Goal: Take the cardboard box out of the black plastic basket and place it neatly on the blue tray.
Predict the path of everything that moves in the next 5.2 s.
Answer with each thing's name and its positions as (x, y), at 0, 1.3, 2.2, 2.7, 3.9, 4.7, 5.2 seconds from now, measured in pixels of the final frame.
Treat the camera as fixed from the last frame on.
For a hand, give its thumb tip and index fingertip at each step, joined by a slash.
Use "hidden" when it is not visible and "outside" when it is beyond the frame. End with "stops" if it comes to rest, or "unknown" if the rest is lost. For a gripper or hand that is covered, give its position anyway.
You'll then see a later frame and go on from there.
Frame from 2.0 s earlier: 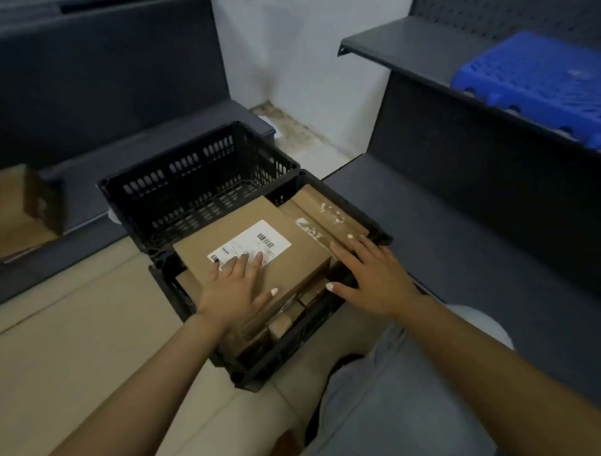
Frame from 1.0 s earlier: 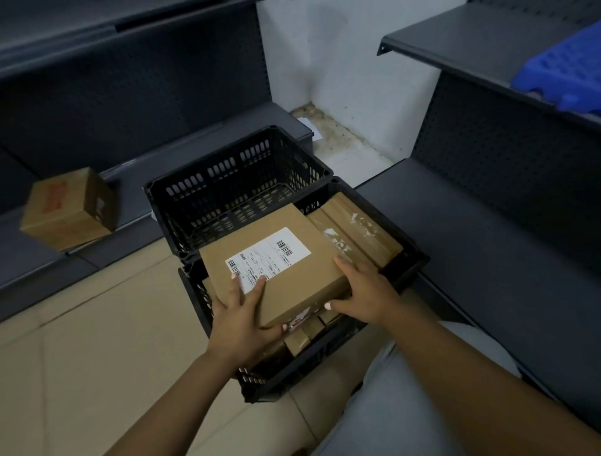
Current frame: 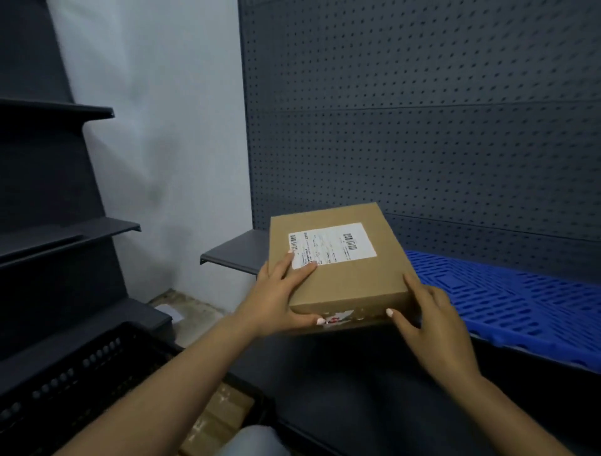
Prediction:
cardboard box with red sticker remnant: (338, 263) (329, 248) (323, 248) (314, 248) stops
left hand: (322, 319)/(313, 260) (308, 271)/(298, 236) (322, 266)/(316, 232) (320, 264)/(311, 228) outside outside outside
right hand: (389, 312)/(409, 271) (347, 274)/(359, 242) (341, 274)/(344, 238) (333, 271)/(342, 237) outside outside outside

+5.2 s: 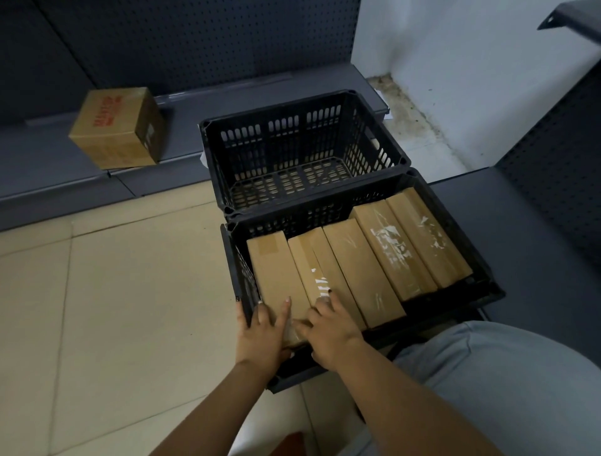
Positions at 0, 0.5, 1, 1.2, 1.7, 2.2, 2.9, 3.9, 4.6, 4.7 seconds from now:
cardboard box with torn white sticker: (278, 287) (272, 284) (273, 276) (282, 272) (291, 274) (293, 271) (379, 222) outside hidden hidden
left hand: (294, 343)/(287, 288) (285, 334)/(275, 287) (292, 326)/(270, 279) (305, 309)/(280, 264) (317, 305)/(286, 248) (297, 334)/(282, 261) (375, 301)/(337, 238) (519, 209)/(516, 79) unknown
right hand: (313, 346)/(293, 311) (302, 346)/(287, 306) (293, 338)/(287, 284) (303, 309)/(302, 256) (317, 317)/(297, 261) (286, 312)/(287, 252) (398, 262)/(440, 197) outside unknown

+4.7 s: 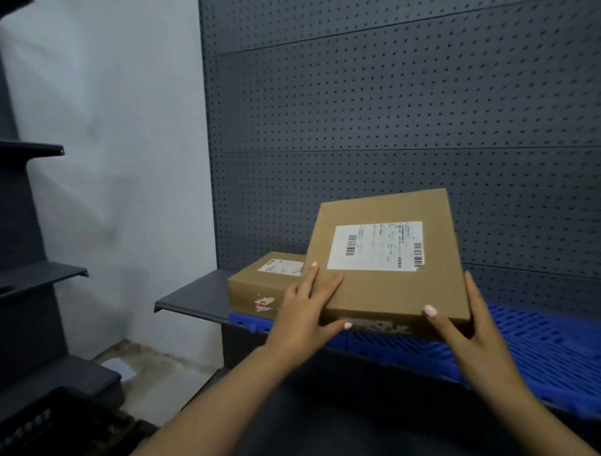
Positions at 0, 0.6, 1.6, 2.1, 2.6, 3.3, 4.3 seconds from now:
cardboard box with torn white sticker: (385, 261) (409, 304) (387, 296) (385, 297) (383, 297) (382, 319) (382, 319)
left hand: (349, 321)/(341, 268) (383, 330)/(378, 294) (345, 313)/(337, 277) (343, 314)/(336, 279) (344, 314)/(336, 280) (223, 386)/(216, 368) outside
right hand: (426, 307)/(465, 265) (454, 318)/(483, 306) (415, 325)/(434, 296) (400, 347)/(403, 306) (398, 340)/(401, 299) (251, 382)/(254, 333) outside

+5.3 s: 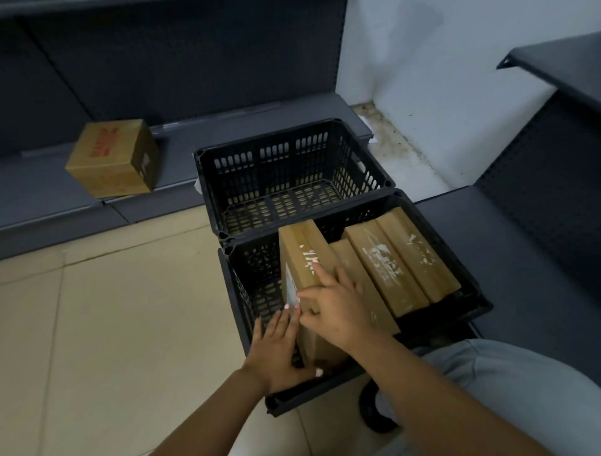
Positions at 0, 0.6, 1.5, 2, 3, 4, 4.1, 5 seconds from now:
cardboard box with white scuffs: (310, 282) (358, 284) outside hidden hidden hidden hidden hidden
left hand: (324, 369)/(296, 301) (370, 378)/(333, 293) outside unknown
right hand: (301, 308)/(294, 291) (412, 345)/(397, 299) unknown

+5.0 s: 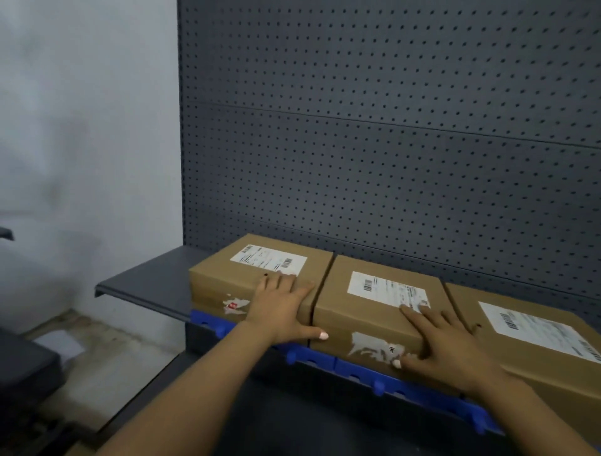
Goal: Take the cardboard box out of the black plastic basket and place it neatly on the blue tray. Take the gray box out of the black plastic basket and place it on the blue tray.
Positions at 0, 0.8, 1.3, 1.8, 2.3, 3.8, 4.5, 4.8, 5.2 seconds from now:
left hand: (326, 334)/(312, 279) (347, 339)/(343, 272) (365, 350)/(363, 289) (362, 345)/(347, 268) outside/(78, 451) outside outside outside outside
right hand: (391, 357)/(403, 300) (436, 365)/(450, 308) (450, 375)/(466, 319) (428, 371)/(444, 304) outside/(164, 419) unknown

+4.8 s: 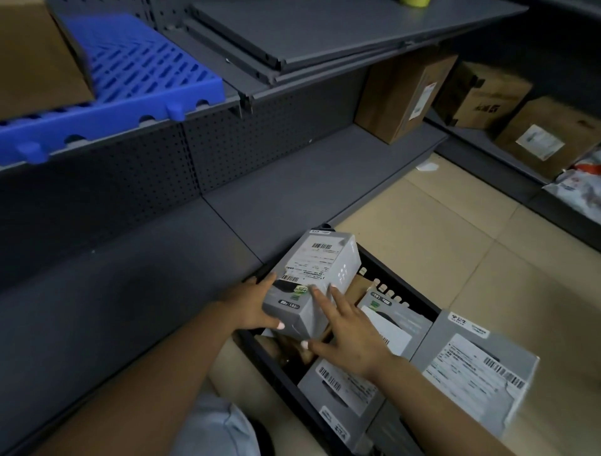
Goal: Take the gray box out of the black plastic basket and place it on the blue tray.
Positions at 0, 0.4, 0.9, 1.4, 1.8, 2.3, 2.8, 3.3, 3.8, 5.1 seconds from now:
small gray box with label: (313, 280) (315, 277) (325, 144) outside (148, 7) outside outside outside outside outside
left hand: (285, 328)/(274, 268) (305, 317)/(292, 264) (290, 267)/(272, 109) (156, 54)/outside (120, 47)/outside outside (14, 45)/outside (16, 48)/outside (16, 47)/outside unknown
right hand: (302, 341)/(314, 281) (303, 350)/(317, 283) (292, 300)/(345, 162) (185, 88)/outside (193, 87)/outside (100, 26)/outside (97, 52)/outside (181, 54)/outside (197, 23)/outside (55, 67)/outside

